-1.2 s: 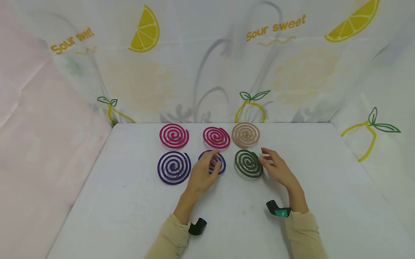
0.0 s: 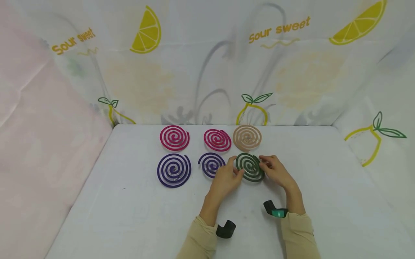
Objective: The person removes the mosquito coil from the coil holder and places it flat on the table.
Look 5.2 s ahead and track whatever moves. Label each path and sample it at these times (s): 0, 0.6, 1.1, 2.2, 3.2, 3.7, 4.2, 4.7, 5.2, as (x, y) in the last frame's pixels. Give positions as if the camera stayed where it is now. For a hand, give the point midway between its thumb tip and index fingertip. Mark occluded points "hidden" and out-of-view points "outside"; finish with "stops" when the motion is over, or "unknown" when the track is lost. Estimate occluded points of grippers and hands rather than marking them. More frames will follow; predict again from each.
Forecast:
green mosquito coil: (250, 167) (250, 167) (250, 166) (253, 165) (257, 166) (259, 167) (261, 168) (264, 169) (266, 170)
left hand: (237, 164) (236, 165) (236, 164) (239, 163) (242, 165) (244, 165) (245, 166) (249, 168) (252, 170)
right hand: (257, 160) (256, 161) (257, 161) (262, 158) (266, 160) (267, 160) (269, 161) (272, 162) (275, 162)

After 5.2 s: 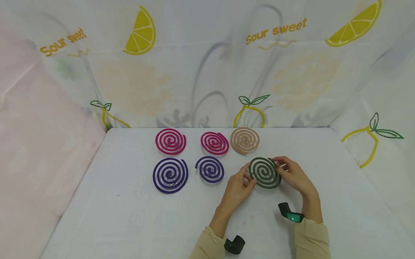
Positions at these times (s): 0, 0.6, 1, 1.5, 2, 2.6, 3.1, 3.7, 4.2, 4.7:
green mosquito coil: (265, 173) (267, 174) (268, 177) (270, 178) stops
left hand: (250, 173) (253, 175) (254, 176) stops
right hand: (273, 165) (275, 166) (276, 167) (278, 169) (280, 171) (281, 172) (281, 172) (281, 169) (280, 168) (276, 166)

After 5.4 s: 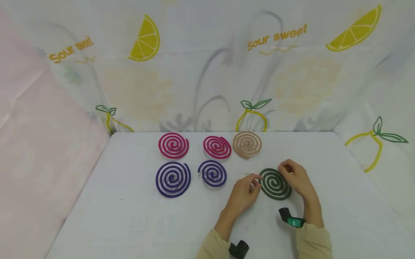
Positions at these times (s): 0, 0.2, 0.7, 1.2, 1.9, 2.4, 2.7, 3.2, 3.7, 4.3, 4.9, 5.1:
left hand: (258, 183) (256, 179) (249, 174) (242, 170) (230, 165) (216, 160) (212, 159) (201, 159) (197, 160) stops
right hand: (276, 167) (276, 166) (271, 165) (268, 165) (265, 164) (260, 163) (255, 164) (247, 166) (240, 168) (234, 169) (227, 173) (226, 175)

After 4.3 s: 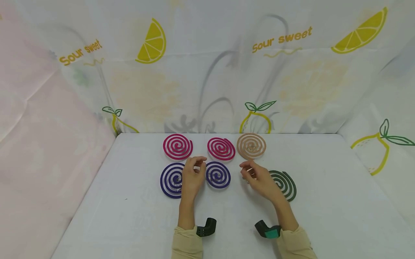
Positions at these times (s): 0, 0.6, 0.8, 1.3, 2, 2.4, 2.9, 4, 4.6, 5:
small purple mosquito coil: (217, 175) (217, 175) (217, 175) (219, 176) (220, 176) (220, 175) (221, 174) (228, 175) (229, 174) (232, 174)
left hand: (201, 163) (203, 163) (203, 164) (204, 167) (205, 168) (205, 167) (205, 166) (212, 166) (213, 167) (215, 167)
right hand: (238, 170) (231, 175) (230, 176) (228, 178) (228, 176) (228, 176) (230, 175) (235, 171) (237, 171) (239, 171)

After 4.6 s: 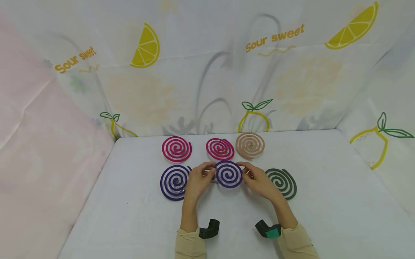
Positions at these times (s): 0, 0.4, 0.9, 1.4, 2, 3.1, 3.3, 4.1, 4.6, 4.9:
small purple mosquito coil: (228, 174) (231, 174) (234, 174) (238, 173) (241, 172) (247, 172) (248, 173) (252, 174) (256, 175) (259, 175)
left hand: (212, 168) (214, 168) (217, 169) (222, 169) (225, 169) (231, 169) (232, 170) (236, 172) (239, 173) (242, 175)
right hand: (236, 171) (238, 170) (242, 169) (247, 168) (249, 166) (255, 166) (257, 166) (260, 167) (264, 166) (266, 166)

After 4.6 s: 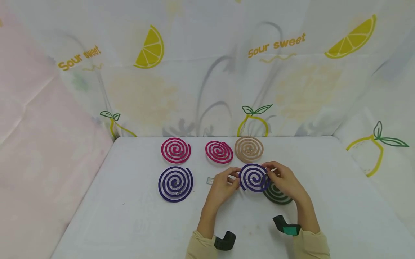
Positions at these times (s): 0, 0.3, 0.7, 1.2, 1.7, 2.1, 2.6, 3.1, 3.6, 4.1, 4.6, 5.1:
small purple mosquito coil: (254, 178) (257, 178) (260, 178) (264, 180) (268, 181) (270, 182) (272, 183) (276, 185) stops
left hand: (237, 176) (240, 177) (243, 178) (247, 180) (250, 182) (252, 182) (255, 183) (259, 186) stops
right hand: (262, 170) (265, 169) (267, 170) (271, 170) (274, 171) (275, 172) (278, 173) (281, 174) stops

